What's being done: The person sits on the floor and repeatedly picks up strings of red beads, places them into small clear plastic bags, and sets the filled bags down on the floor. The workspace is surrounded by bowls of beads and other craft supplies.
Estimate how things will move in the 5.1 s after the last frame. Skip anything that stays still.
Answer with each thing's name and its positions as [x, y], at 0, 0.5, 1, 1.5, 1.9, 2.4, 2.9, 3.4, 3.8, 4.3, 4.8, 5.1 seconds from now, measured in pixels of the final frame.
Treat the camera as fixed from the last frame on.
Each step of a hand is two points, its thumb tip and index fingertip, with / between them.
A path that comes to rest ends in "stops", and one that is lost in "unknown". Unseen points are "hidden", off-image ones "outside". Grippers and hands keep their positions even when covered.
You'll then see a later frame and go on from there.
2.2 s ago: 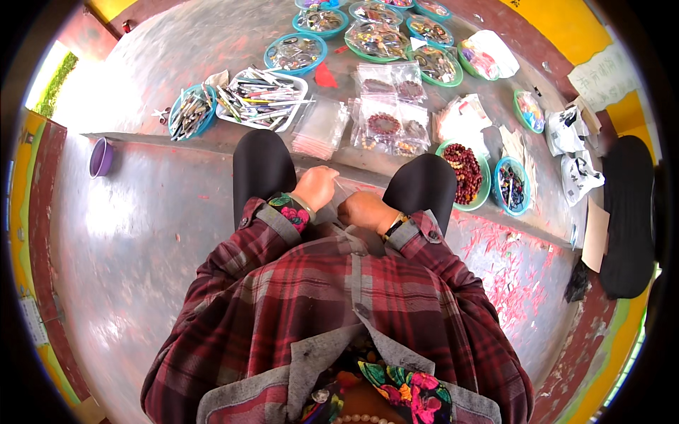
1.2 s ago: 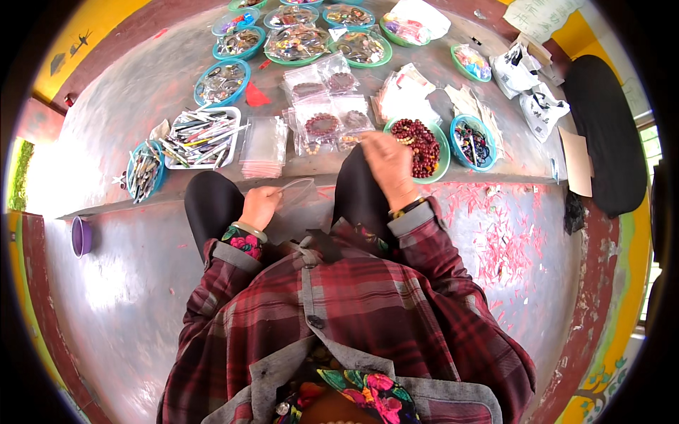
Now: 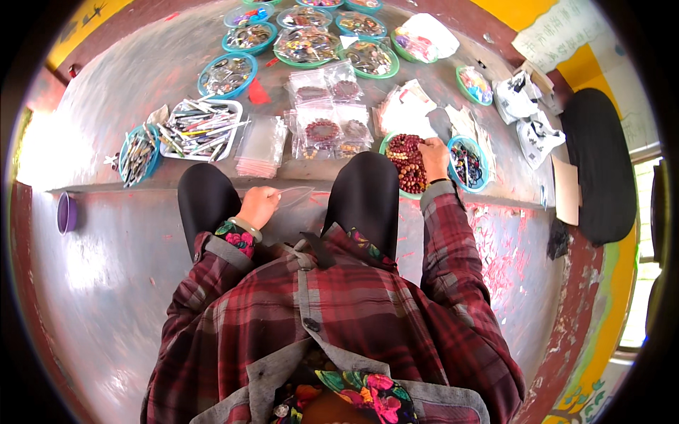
clear plastic zip bag: [296, 199] [296, 200] [297, 208] [291, 203] [283, 202] [292, 179] [298, 182] [277, 163] [275, 173] [339, 101] [355, 105] [354, 120]
dark red bead bracelet: [415, 147] [296, 172] [291, 201] [292, 209] [284, 213] [291, 204] [291, 206] [281, 183] [288, 188] [351, 108] [359, 113] [357, 128]
left hand: [277, 194]/[278, 194] [283, 196]/[281, 199] [288, 195]/[290, 196] [286, 193]/[288, 194] [270, 180]/[284, 187] [287, 187]/[299, 180] [290, 193]/[298, 188] [270, 176]/[281, 166] [242, 164]/[255, 160] [254, 171]/[268, 171] [264, 173]/[277, 175] [266, 174]/[279, 179]
right hand: [420, 144]/[425, 143] [327, 159]/[327, 149] [314, 190]/[312, 183] [311, 190]/[304, 175] [307, 209]/[298, 195] [322, 164]/[315, 168] [344, 150]/[335, 149] [307, 181]/[303, 175] [316, 177]/[312, 175] [377, 105]/[371, 107] [376, 113]/[371, 114] [371, 132]/[366, 134]

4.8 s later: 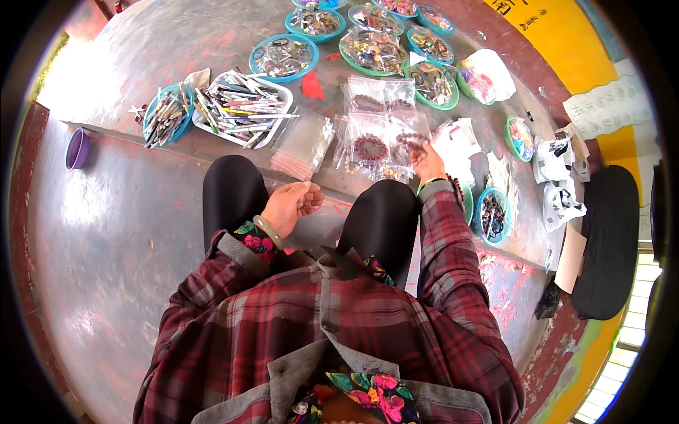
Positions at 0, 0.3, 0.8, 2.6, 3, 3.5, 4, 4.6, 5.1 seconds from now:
clear plastic zip bag: [410, 132] [403, 145] stops
dark red bead bracelet: [412, 142] [404, 154] stops
clear plastic zip bag: [303, 144] [303, 144] [303, 144] [307, 128] [319, 160] [319, 190] [317, 202] stops
left hand: [306, 184]/[318, 188] [307, 185]/[319, 192] [309, 189]/[319, 196] [303, 141]/[300, 139] [305, 154]/[308, 157] [313, 187]/[318, 186] [315, 190]/[317, 189] [309, 186]/[310, 185] [311, 187]/[312, 174]
right hand: [425, 144]/[420, 143] [413, 160]/[408, 160] [419, 164]/[416, 167] [331, 226]/[334, 223] [325, 184]/[333, 173] [325, 191]/[325, 186] [321, 194]/[321, 194] [328, 187]/[330, 188] [324, 195]/[329, 189]

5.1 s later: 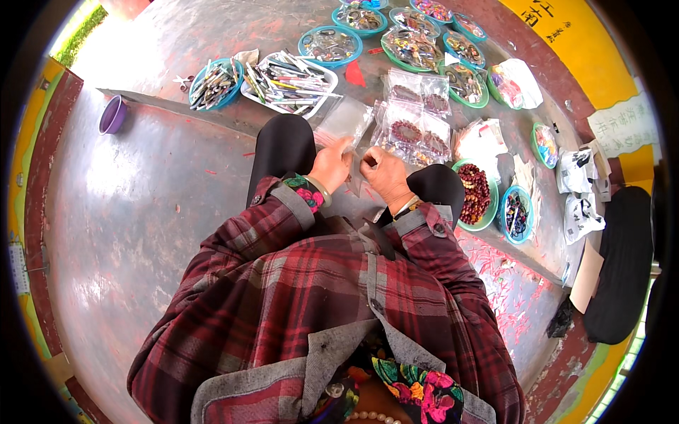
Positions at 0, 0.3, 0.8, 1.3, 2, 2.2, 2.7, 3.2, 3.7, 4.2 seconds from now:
clear plastic zip bag: [356, 170] [358, 165] [356, 171] [353, 175] [360, 182] [359, 182] [365, 184] [369, 179] [367, 186] [369, 189]
dark red bead bracelet: hidden hidden hidden hidden hidden [470, 206] [500, 187] [399, 151] [381, 170] [371, 179]
left hand: [352, 153]/[353, 142] [343, 148]/[346, 141] [345, 162]/[349, 162] [341, 160]/[343, 156] [346, 166]/[345, 166] [345, 168]/[342, 166] [353, 167]/[350, 169] [353, 166]/[349, 168] [353, 167]/[351, 168] [361, 173]/[359, 175]
right hand: [363, 162]/[368, 158] [371, 166]/[370, 157] [373, 170]/[367, 162] [391, 159]/[395, 147] [473, 210]/[475, 209] [473, 209]/[477, 210] [507, 187]/[508, 186] [416, 152]/[415, 139] [388, 172]/[386, 165] [376, 182]/[377, 176]

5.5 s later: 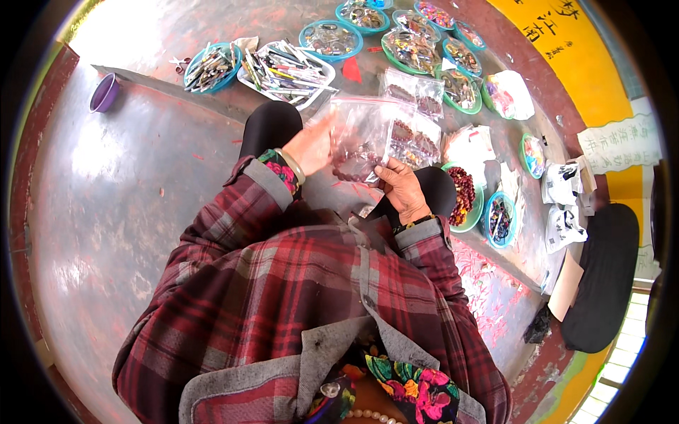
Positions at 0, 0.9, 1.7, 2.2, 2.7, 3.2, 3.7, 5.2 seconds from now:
clear plastic zip bag: [362, 140] [373, 151] [364, 143] [357, 170] [353, 164] [360, 164] [442, 125] [432, 98]
dark red bead bracelet: [355, 165] [365, 176] [375, 174] [381, 187] [368, 179] [377, 177] [447, 136] [429, 110]
left hand: [337, 117]/[355, 125] [357, 164]/[366, 157] [330, 117]/[349, 114] [338, 133]/[344, 136] [335, 124]/[340, 129] [324, 124]/[332, 130] [337, 137]/[342, 146] [346, 150]/[351, 160]
right hand: [377, 169]/[372, 160] [394, 155]/[391, 159] [387, 168]/[388, 155] [389, 173]/[386, 165] [387, 166]/[383, 159] [395, 163]/[388, 157] [464, 133]/[463, 133] [425, 112]/[431, 106]

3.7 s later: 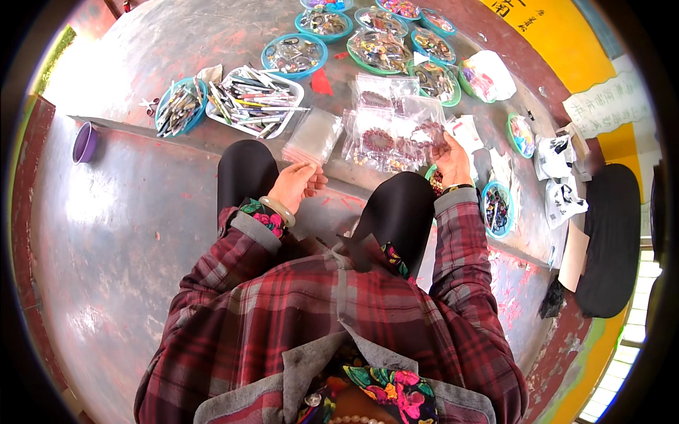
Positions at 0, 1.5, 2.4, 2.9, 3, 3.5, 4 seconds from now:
clear plastic zip bag: [420, 127] [407, 94] stops
dark red bead bracelet: [428, 137] [406, 107] stops
left hand: [312, 165]/[319, 172] [324, 177]/[331, 185] [326, 183]/[327, 198] [314, 187]/[313, 193] [310, 183]/[306, 186] [319, 168]/[312, 161] [316, 162]/[312, 156]
right hand: [445, 132]/[444, 132] [402, 112]/[407, 105] [560, 366]/[544, 389] [554, 415]/outside [557, 401]/[523, 423] [409, 109]/[394, 115] [401, 114]/[388, 123]

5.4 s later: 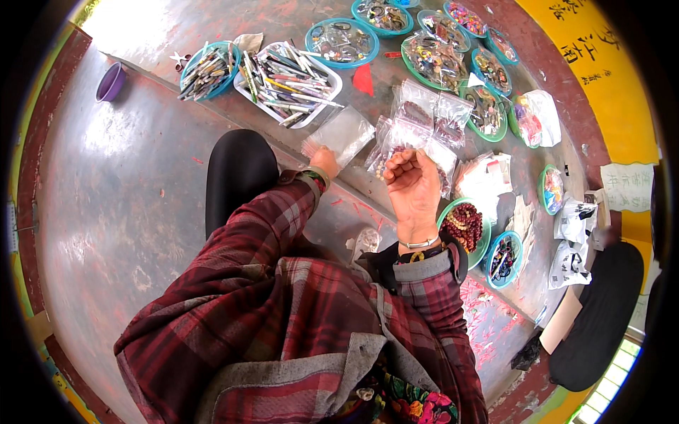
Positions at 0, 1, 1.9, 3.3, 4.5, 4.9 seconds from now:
clear plastic zip bag: [341, 137] [353, 131] [343, 183] [342, 186] [339, 188] [335, 184]
left hand: [330, 162]/[327, 160] [349, 149]/[352, 143] [320, 171]/[328, 164] [328, 167]/[316, 160] [336, 181]/[339, 183] [328, 182]/[328, 171]
right hand: [421, 151]/[408, 158] [379, 159]/[384, 139] [375, 177]/[367, 171] [364, 186]/[363, 183] [347, 189]/[347, 183] [354, 184]/[356, 181]

